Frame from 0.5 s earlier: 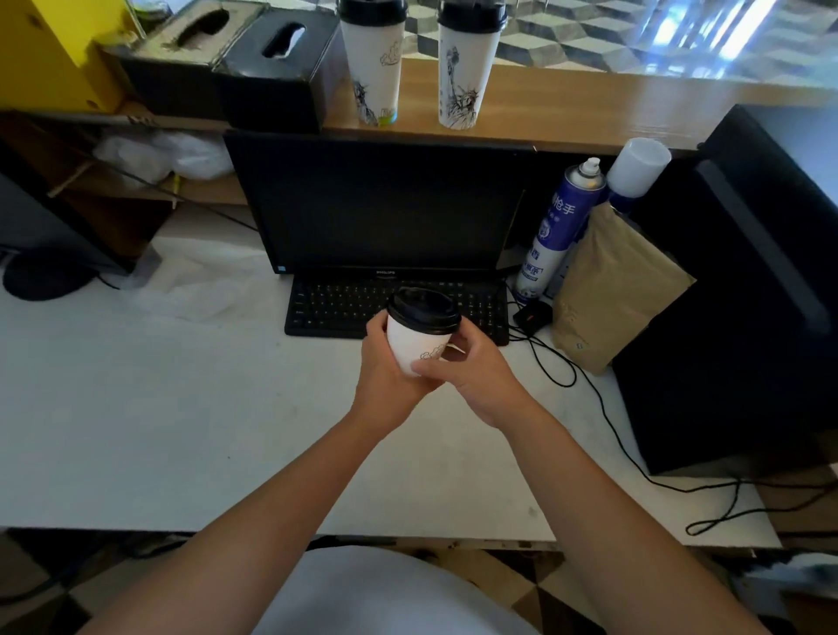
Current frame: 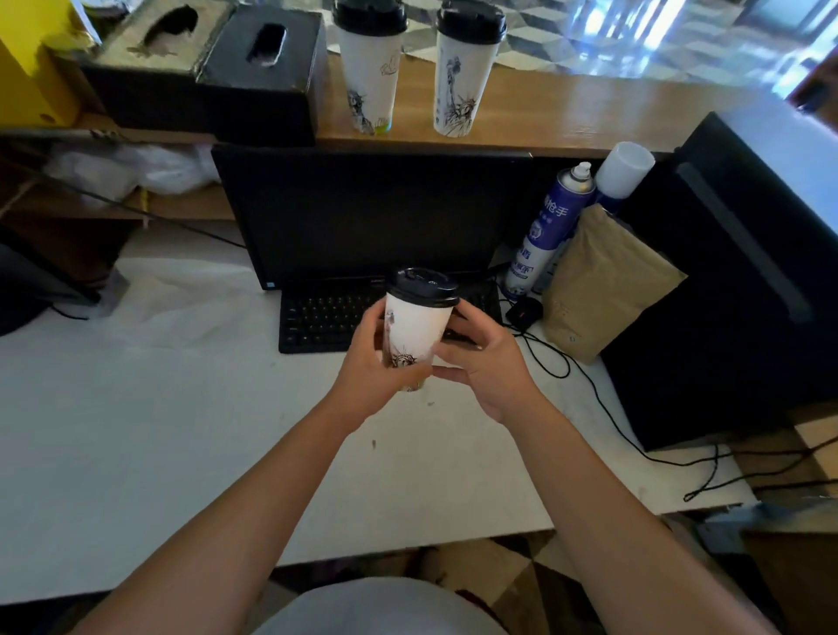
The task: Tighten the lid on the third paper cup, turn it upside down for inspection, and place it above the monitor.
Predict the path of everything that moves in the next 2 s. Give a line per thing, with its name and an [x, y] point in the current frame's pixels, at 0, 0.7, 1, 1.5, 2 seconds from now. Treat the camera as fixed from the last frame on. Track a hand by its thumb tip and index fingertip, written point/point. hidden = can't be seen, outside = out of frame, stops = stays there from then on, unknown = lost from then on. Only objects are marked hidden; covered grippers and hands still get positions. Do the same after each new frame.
white paper cup with black lid: [416, 325] [485, 274] [546, 194] [567, 74] [546, 65]
left hand: [433, 366]/[395, 296] [491, 319]/[475, 253] [557, 237]/[538, 165] [560, 111]/[555, 56] [537, 106]/[525, 63]
right hand: [433, 350]/[441, 297] [485, 296]/[490, 255] [550, 216]/[559, 170] [563, 103]/[585, 47] [537, 107]/[556, 59]

